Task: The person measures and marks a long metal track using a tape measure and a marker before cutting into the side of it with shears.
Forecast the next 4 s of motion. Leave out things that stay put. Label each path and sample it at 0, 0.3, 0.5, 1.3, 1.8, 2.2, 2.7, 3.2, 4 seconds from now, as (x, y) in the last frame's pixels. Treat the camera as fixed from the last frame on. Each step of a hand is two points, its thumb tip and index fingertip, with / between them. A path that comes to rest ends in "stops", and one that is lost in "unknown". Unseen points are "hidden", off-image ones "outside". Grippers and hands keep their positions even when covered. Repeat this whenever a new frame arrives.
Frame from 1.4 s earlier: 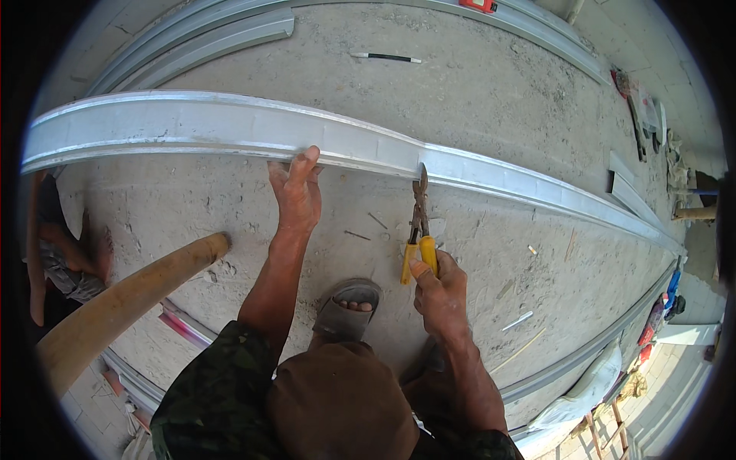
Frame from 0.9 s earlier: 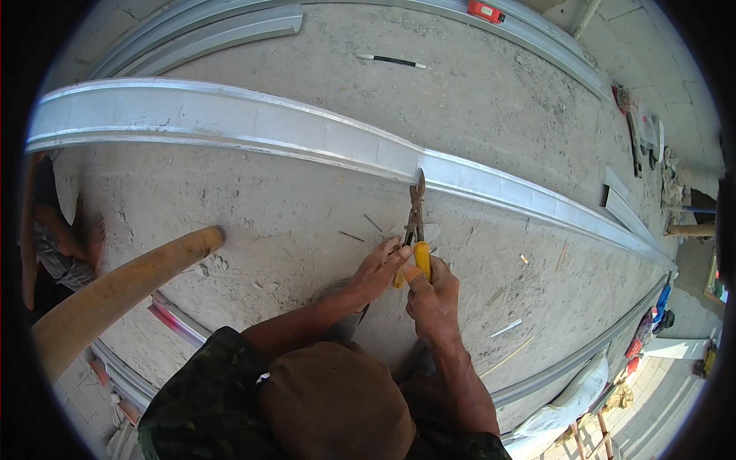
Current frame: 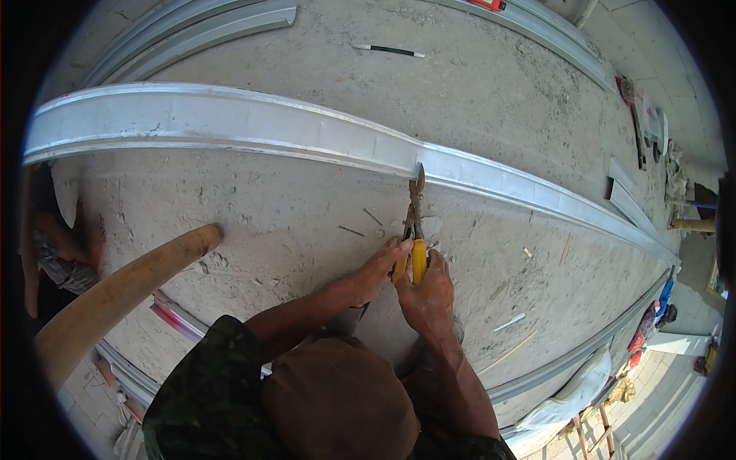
left hand: (406, 243)/(416, 248) (415, 256)/(415, 251) (411, 264)/(409, 250) (423, 270)/(414, 263) (424, 271)/(415, 256) (425, 272)/(412, 258) (429, 282)/(418, 271) (421, 276)/(415, 270) (424, 277)/(419, 265)
right hand: (407, 269)/(429, 251) (402, 274)/(417, 260) (399, 278)/(411, 264) (387, 285)/(390, 278) (388, 289)/(403, 267) (388, 289)/(404, 270) (392, 286)/(397, 276) (390, 278)/(394, 272) (392, 277)/(395, 264)

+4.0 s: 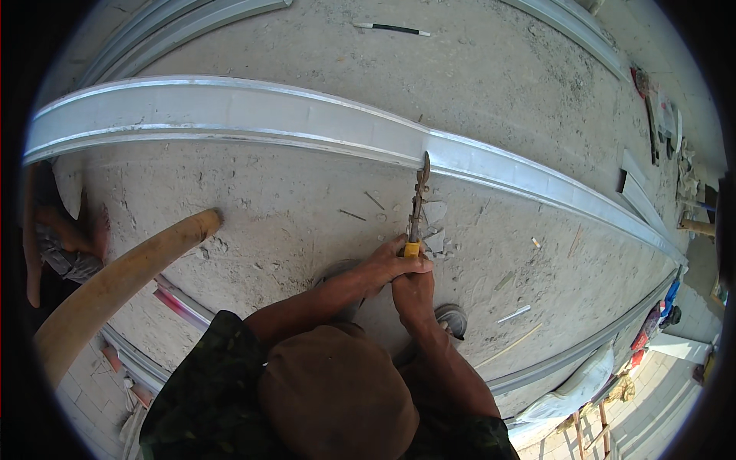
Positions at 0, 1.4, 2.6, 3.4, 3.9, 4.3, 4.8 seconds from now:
yellow-handled metal shears: (416, 215) (426, 228) (444, 259) (533, 265) (583, 388) (589, 332) (620, 92)
left hand: (429, 265)/(425, 252) (413, 250)/(434, 255) (430, 278)/(440, 295) (526, 285)/(515, 296) outside/(467, 413) outside/(280, 418) (244, 459)/(256, 435)
right hand: (396, 263)/(400, 251) (406, 274)/(418, 266) (437, 320)/(434, 315) (526, 355)/(511, 327) outside/(532, 455) (586, 417)/(589, 377) (683, 146)/(669, 78)

